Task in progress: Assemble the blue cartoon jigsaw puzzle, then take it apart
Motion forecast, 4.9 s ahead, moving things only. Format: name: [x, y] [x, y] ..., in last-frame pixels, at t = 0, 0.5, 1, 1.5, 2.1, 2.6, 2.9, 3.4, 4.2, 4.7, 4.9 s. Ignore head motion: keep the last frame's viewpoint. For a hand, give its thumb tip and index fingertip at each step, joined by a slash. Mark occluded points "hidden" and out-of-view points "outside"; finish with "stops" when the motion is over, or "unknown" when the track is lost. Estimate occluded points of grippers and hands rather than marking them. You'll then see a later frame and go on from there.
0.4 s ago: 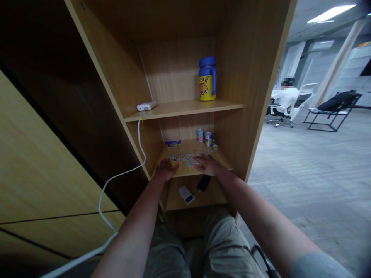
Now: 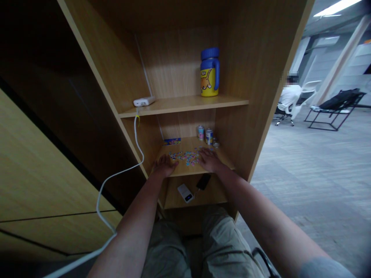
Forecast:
left hand: [178, 161]/[169, 156] [176, 156]/[168, 152] [174, 154]/[169, 152] [173, 155]/[169, 152] [164, 159]/[168, 155] [169, 158]/[172, 155] [173, 158]/[176, 153] [180, 160]/[182, 155] [180, 159]/[184, 155] stops
right hand: [198, 159]/[198, 151] [196, 156]/[196, 155] [198, 155]/[197, 156] [201, 152]/[198, 153] [198, 154]/[202, 157] [201, 152]/[203, 154] [201, 152]/[202, 155] [191, 161]/[186, 157] [191, 161]/[189, 158] [191, 158]/[191, 159] [191, 158]/[193, 160]

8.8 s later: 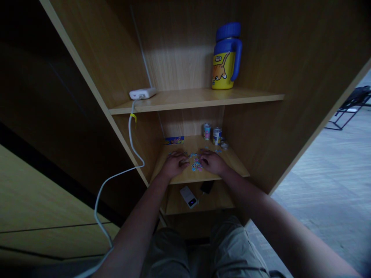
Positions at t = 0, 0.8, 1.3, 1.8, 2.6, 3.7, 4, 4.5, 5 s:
left hand: [188, 164]/[188, 161] [186, 160]/[186, 162] [185, 159]/[186, 160] [184, 159]/[185, 160] [186, 160]/[186, 160] [181, 157]/[181, 157] [183, 157]/[184, 156] [189, 163]/[186, 155] [192, 171]/[194, 159]
right hand: [200, 161]/[201, 164] [200, 161]/[201, 164] [201, 161]/[201, 164] [201, 160]/[201, 163] [201, 160]/[201, 163] [206, 157]/[201, 157] [209, 157]/[205, 158] [206, 158]/[202, 159] [202, 161]/[196, 160]

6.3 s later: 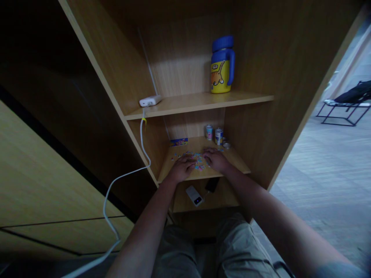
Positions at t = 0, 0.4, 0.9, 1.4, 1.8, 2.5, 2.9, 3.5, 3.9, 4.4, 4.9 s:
right hand: [206, 158]/[202, 158] [206, 160]/[201, 161] [202, 165]/[200, 162] [202, 162]/[202, 160] [203, 159]/[205, 165] [202, 161]/[201, 164] [203, 159]/[202, 163] [202, 161]/[201, 163] stops

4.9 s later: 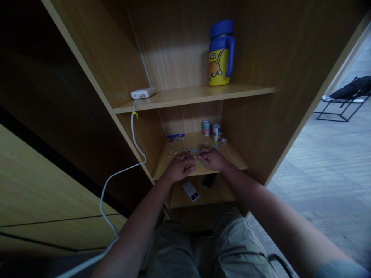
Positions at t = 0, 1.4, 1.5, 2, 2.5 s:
left hand: [194, 168]/[195, 163] [184, 156]/[175, 152] [184, 156]/[175, 153] [184, 156]/[173, 151] [182, 165]/[170, 160]
right hand: [198, 158]/[198, 160] [197, 157]/[202, 147] [197, 157]/[202, 148] [201, 154]/[205, 142] [207, 160]/[210, 147]

